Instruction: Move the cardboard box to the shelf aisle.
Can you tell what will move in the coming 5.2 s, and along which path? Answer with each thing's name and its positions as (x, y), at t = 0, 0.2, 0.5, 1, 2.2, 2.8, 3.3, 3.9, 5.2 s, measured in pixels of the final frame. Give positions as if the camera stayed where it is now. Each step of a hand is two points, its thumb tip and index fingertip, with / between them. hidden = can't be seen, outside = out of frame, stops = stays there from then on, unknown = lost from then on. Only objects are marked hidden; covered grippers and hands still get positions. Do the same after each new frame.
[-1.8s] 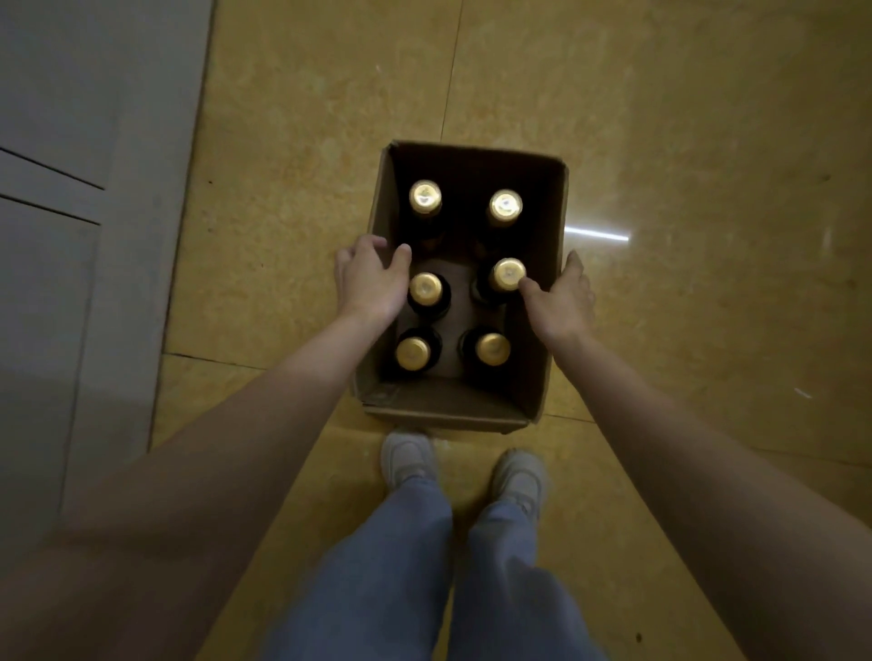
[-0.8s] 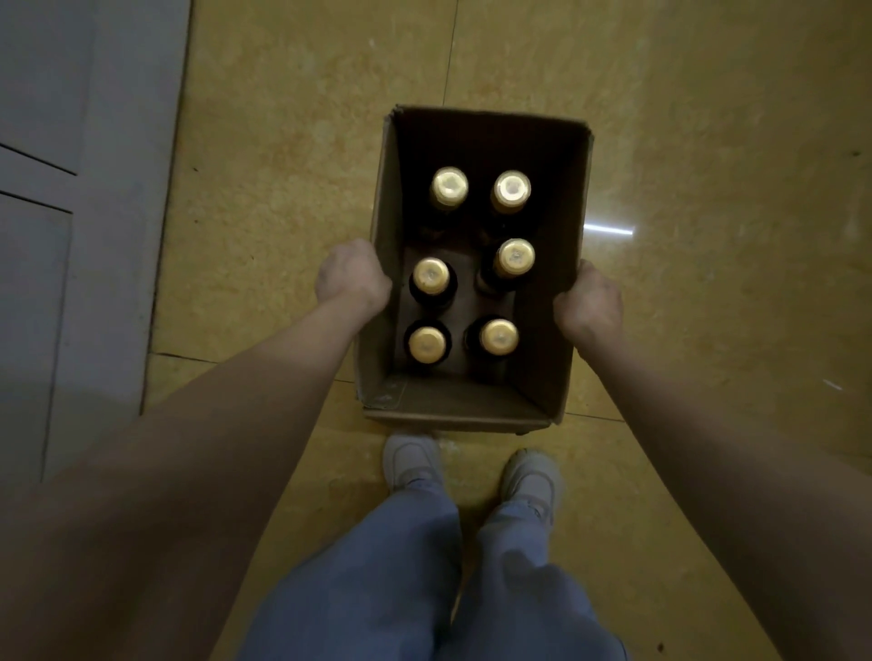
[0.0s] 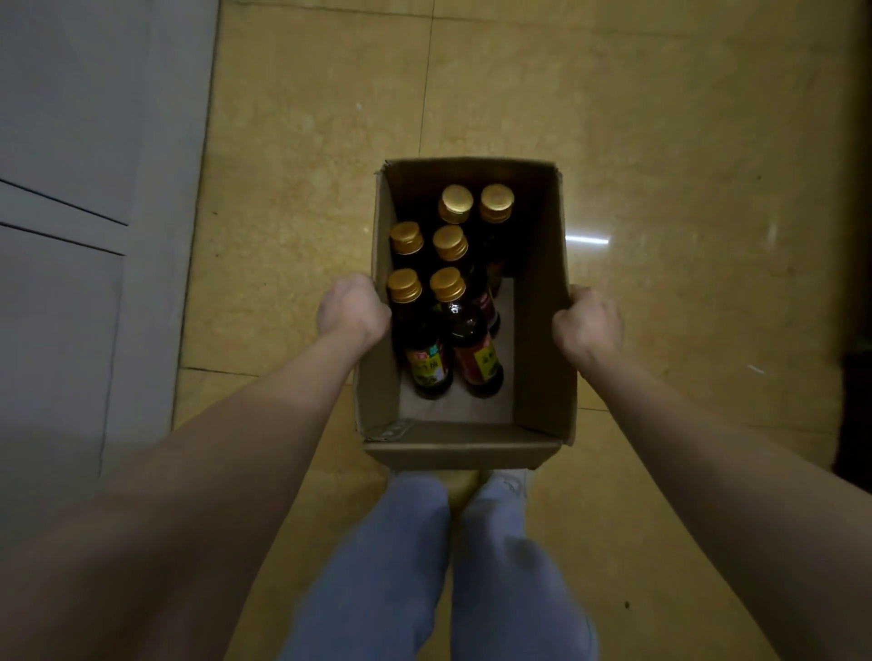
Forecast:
open cardboard box: (467, 313) (478, 290) (539, 213) hidden hidden hidden hidden hidden hidden
gold label soy sauce bottle: (420, 338) (425, 318) (467, 256) hidden hidden hidden hidden hidden hidden
gold label soy sauce bottle: (467, 338) (479, 315) (543, 256) hidden hidden hidden hidden hidden hidden
gold label soy sauce bottle: (410, 262) (412, 224) (435, 84) hidden hidden hidden hidden hidden hidden
gold label soy sauce bottle: (466, 273) (478, 239) (535, 124) hidden hidden hidden hidden hidden hidden
left hand: (370, 304)/(364, 298) (366, 269)/(357, 258) (350, 165)/(345, 158) unknown
right hand: (571, 311)/(566, 285) (602, 286)/(588, 266) (741, 188)/(699, 158) unknown

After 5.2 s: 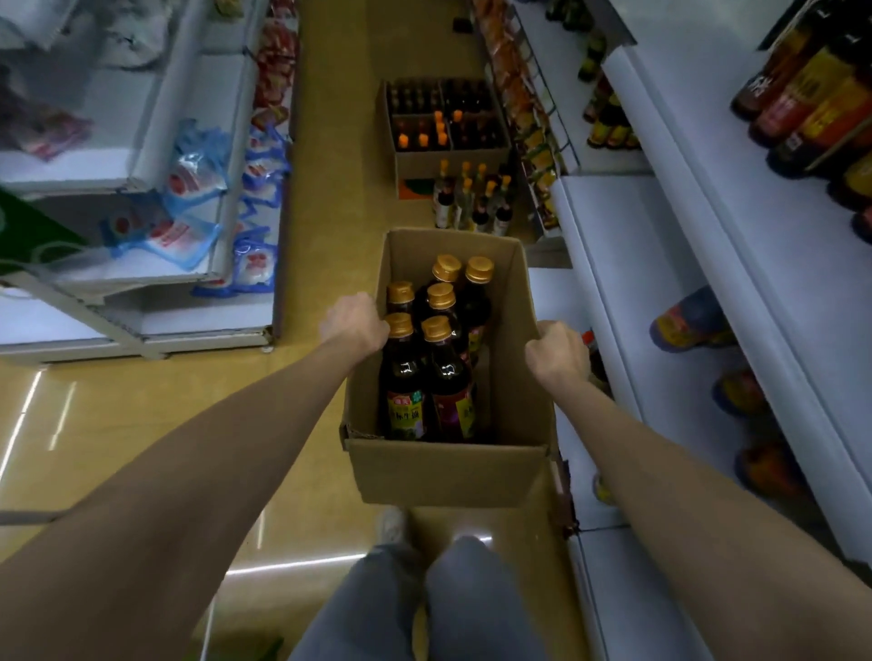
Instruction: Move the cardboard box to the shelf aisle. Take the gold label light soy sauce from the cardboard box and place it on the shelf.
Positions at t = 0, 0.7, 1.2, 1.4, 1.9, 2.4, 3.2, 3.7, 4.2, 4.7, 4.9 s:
open cardboard box: (450, 371) (464, 226) (471, 234) (475, 252) (478, 264) (477, 265) (479, 275) stops
gold label soy sauce bottle: (403, 383) (436, 221) (449, 220) (454, 240) (459, 259) (455, 260) (454, 266) (455, 274) (457, 268) (464, 202) (460, 166)
gold label soy sauce bottle: (448, 384) (466, 222) (471, 223) (474, 242) (475, 260) (472, 262) (471, 270) (480, 276) (485, 278) (485, 207) (487, 168)
gold label soy sauce bottle: (402, 304) (435, 171) (450, 190) (453, 213) (458, 236) stops
gold label soy sauce bottle: (448, 313) (470, 162) (476, 184) (477, 208) (477, 234) stops
left hand: (372, 320)/(369, 319) (414, 185)/(409, 189) (429, 202)/(428, 208) (435, 224)/(434, 228) (444, 246)/(442, 249) (443, 250)/(441, 245) (461, 264)/(459, 247) (457, 278)/(465, 260) (466, 269)/(469, 256) (480, 192)/(475, 184) (485, 147)/(478, 141)
right hand: (542, 347)/(533, 344) (527, 204)/(519, 209) (516, 221)/(515, 220) (517, 236)/(515, 237) (510, 256)/(511, 255) (505, 263)/(512, 255) (461, 272)/(462, 252) (473, 275)/(474, 262) (484, 277)/(486, 268) (487, 201)/(495, 195) (490, 152)/(500, 146)

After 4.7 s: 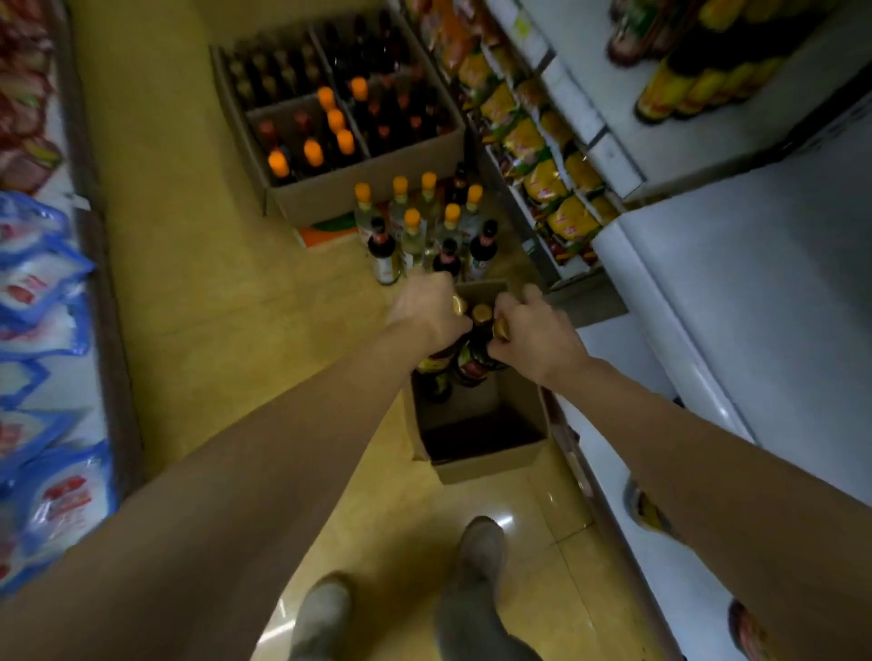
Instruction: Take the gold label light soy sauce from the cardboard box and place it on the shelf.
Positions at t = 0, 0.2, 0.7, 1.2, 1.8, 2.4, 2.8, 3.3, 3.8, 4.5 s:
gold label soy sauce bottle: (436, 343) (398, 327) hidden hidden hidden hidden hidden hidden hidden hidden
gold label soy sauce bottle: (488, 349) (488, 328) hidden hidden hidden hidden hidden hidden hidden hidden
left hand: (467, 316)/(447, 290) (474, 263)/(445, 233) unknown
right hand: (490, 338)/(500, 311) (494, 279)/(516, 246) unknown

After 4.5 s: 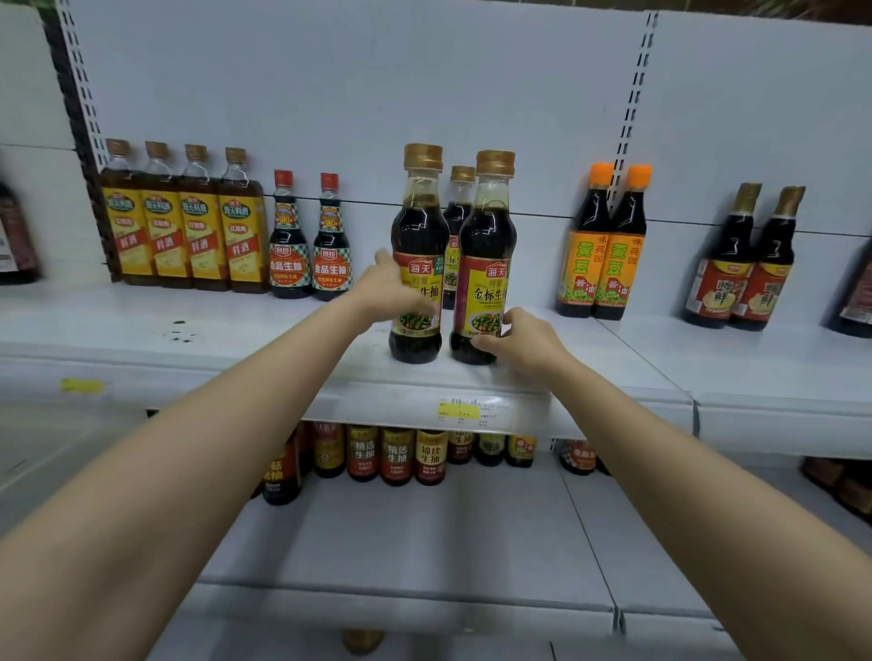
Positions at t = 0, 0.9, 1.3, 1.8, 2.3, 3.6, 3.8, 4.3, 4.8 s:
gold label soy sauce bottle: (418, 262) (454, 253) (480, 247) (498, 242) (505, 239) (524, 268) (524, 268) (524, 268) hidden
gold label soy sauce bottle: (484, 266) (508, 260) (527, 254) (537, 248) (540, 243) (554, 250) (554, 250) hidden hidden
left hand: (436, 310)/(397, 263) (461, 323)/(439, 307) (482, 314)/(456, 296) (492, 301)/(468, 294) (494, 297)/(471, 297) (377, 296)/(366, 319) (214, 341)/(184, 378) outside outside
right hand: (472, 336)/(494, 326) (488, 322)/(513, 327) (502, 313)/(532, 312) (514, 304)/(541, 303) (518, 295)/(542, 303) (400, 307)/(430, 273) (227, 369)/(281, 316) outside outside

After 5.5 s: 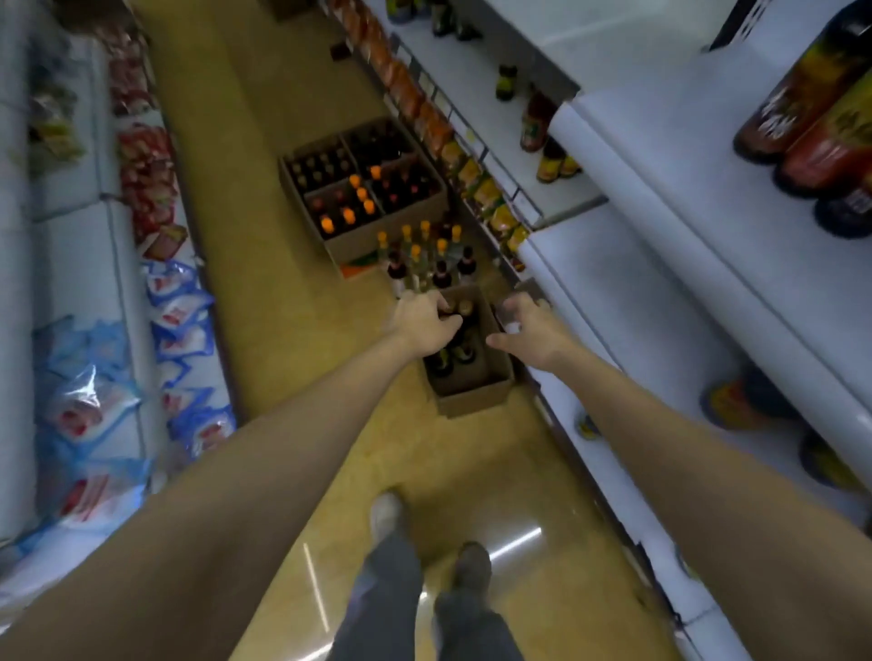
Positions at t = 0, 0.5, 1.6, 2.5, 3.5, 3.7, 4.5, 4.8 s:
gold label soy sauce bottle: (462, 345) (462, 345) (460, 343) (469, 349) (756, 52) hidden hidden hidden
left hand: (460, 313)/(444, 308) (414, 316)/(410, 306) (428, 330)/(429, 310) (454, 332)/(448, 311) unknown
right hand: (484, 335)/(503, 305) (438, 330)/(451, 310) (448, 340)/(447, 322) (466, 337)/(474, 324) unknown

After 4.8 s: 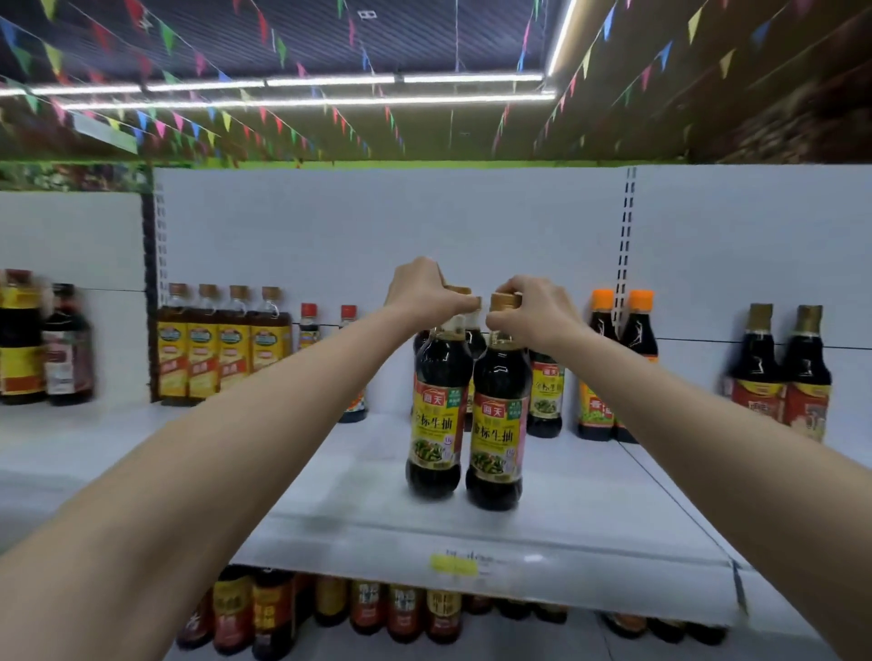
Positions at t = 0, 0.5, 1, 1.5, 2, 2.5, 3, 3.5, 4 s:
gold label soy sauce bottle: (441, 402) (433, 393) (433, 389) (432, 385) (429, 382) (428, 372) stops
gold label soy sauce bottle: (499, 412) (491, 404) (490, 399) (488, 391) (478, 384) (472, 375) stops
left hand: (475, 299)/(449, 298) (457, 309)/(434, 314) (456, 418)/(440, 412) (447, 453)/(423, 438) (444, 447)/(417, 437) (442, 430)/(417, 419) (441, 422)/(416, 414) (442, 420)/(419, 415) (419, 422)/(393, 437)
right hand: (483, 314)/(493, 294) (474, 321)/(493, 309) (463, 414)/(503, 399) (471, 468)/(504, 439) (461, 452)/(482, 436) (457, 436)/(480, 425) (455, 433)/(480, 418) (454, 428)/(476, 427) (434, 439)/(456, 418)

